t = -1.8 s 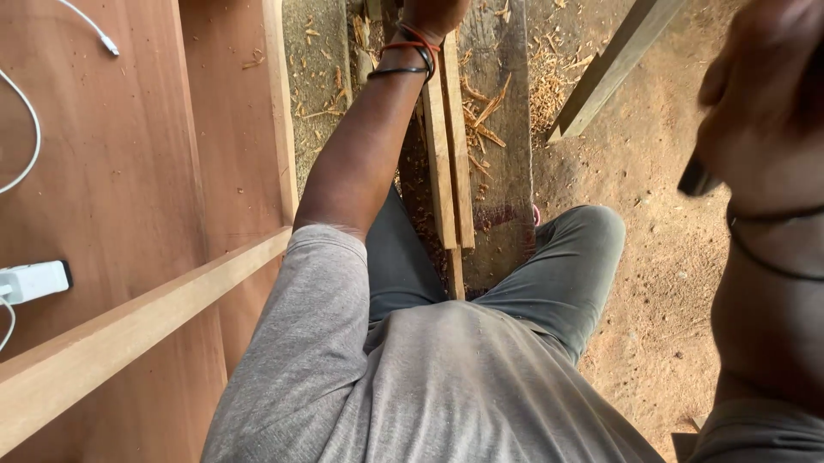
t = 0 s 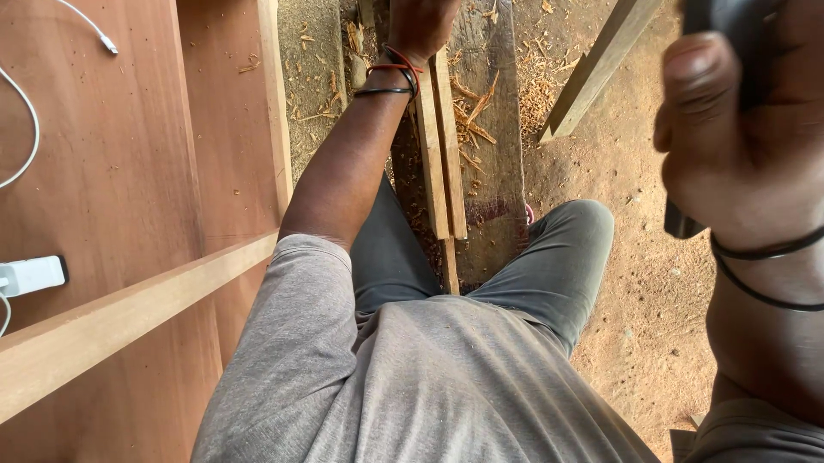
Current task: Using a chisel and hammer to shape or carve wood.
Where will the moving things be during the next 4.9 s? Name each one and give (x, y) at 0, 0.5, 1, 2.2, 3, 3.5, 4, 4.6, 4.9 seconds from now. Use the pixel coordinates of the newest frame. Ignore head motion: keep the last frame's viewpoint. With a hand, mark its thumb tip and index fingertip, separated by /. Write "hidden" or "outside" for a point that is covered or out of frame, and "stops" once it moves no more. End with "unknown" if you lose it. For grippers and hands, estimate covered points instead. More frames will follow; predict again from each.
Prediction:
hammer with black handle: (734, 32) (548, 47) (595, 52) (582, 63) (779, 63) (572, 79) (664, 88) (529, 94) (545, 100)
chisel with wooden handle: hidden hidden outside outside (443, 18) (443, 21) (443, 23) (434, 57) (437, 52)
right hand: (689, 74)/(693, 50) (550, 88)/(582, 82) (580, 98)/(609, 92) (576, 127)/(602, 120) (730, 86)/(729, 76) (572, 143)/(611, 135) (633, 142)/(680, 125) (562, 170)/(600, 153) (566, 173)/(600, 158)

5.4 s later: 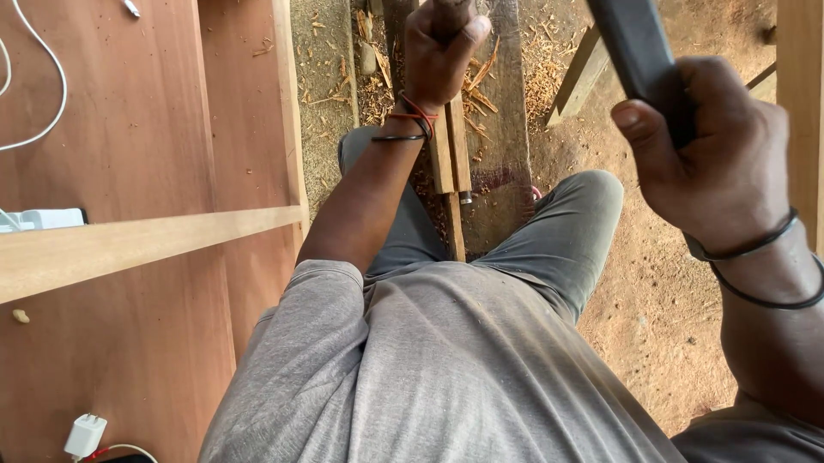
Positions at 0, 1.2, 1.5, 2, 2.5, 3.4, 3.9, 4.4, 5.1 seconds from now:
hammer with black handle: (633, 45) (592, 69) (604, 71) (560, 73) (642, 65) (601, 78) (711, 65) (608, 65) (566, 82)
chisel with wooden handle: (445, 19) (442, 23) (441, 24) (453, 36) (453, 36) (423, 34) (454, 34) (450, 43) (437, 54)
right hand: (626, 117)/(664, 100) (591, 136)/(627, 117) (598, 132)/(636, 107) (572, 146)/(615, 118) (608, 145)/(650, 113) (602, 152)/(638, 126) (635, 136)/(681, 106) (588, 139)/(634, 115) (583, 165)/(612, 142)

